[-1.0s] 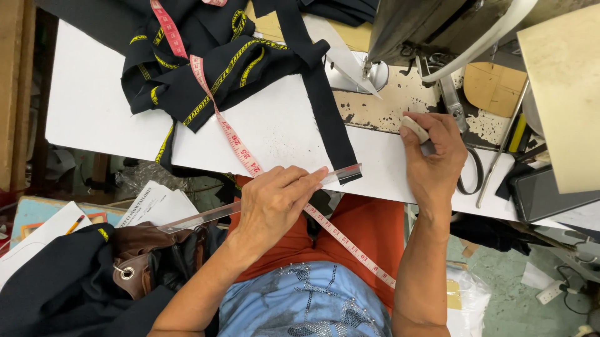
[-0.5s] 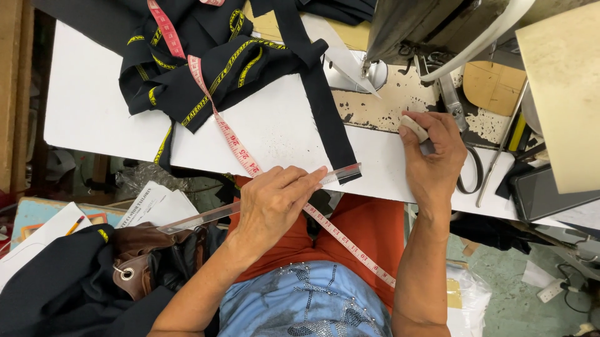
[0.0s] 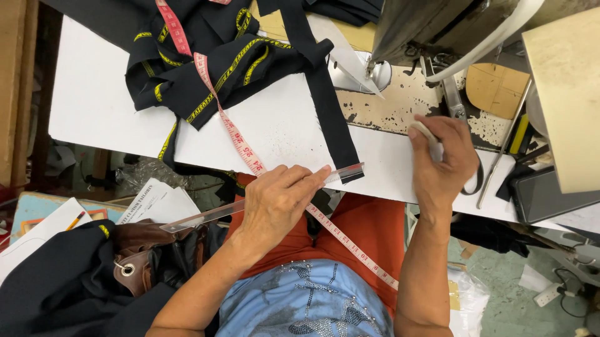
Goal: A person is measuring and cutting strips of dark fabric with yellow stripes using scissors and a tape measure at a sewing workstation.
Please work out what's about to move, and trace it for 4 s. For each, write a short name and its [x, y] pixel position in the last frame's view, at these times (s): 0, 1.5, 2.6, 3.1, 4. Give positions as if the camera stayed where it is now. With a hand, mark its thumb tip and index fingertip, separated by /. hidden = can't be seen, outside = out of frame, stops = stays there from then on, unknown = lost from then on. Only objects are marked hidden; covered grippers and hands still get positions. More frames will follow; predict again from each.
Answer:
white tailor's chalk: [424, 132] [387, 177] stops
right hand: [412, 125]/[419, 119] [382, 178]/[395, 165] stops

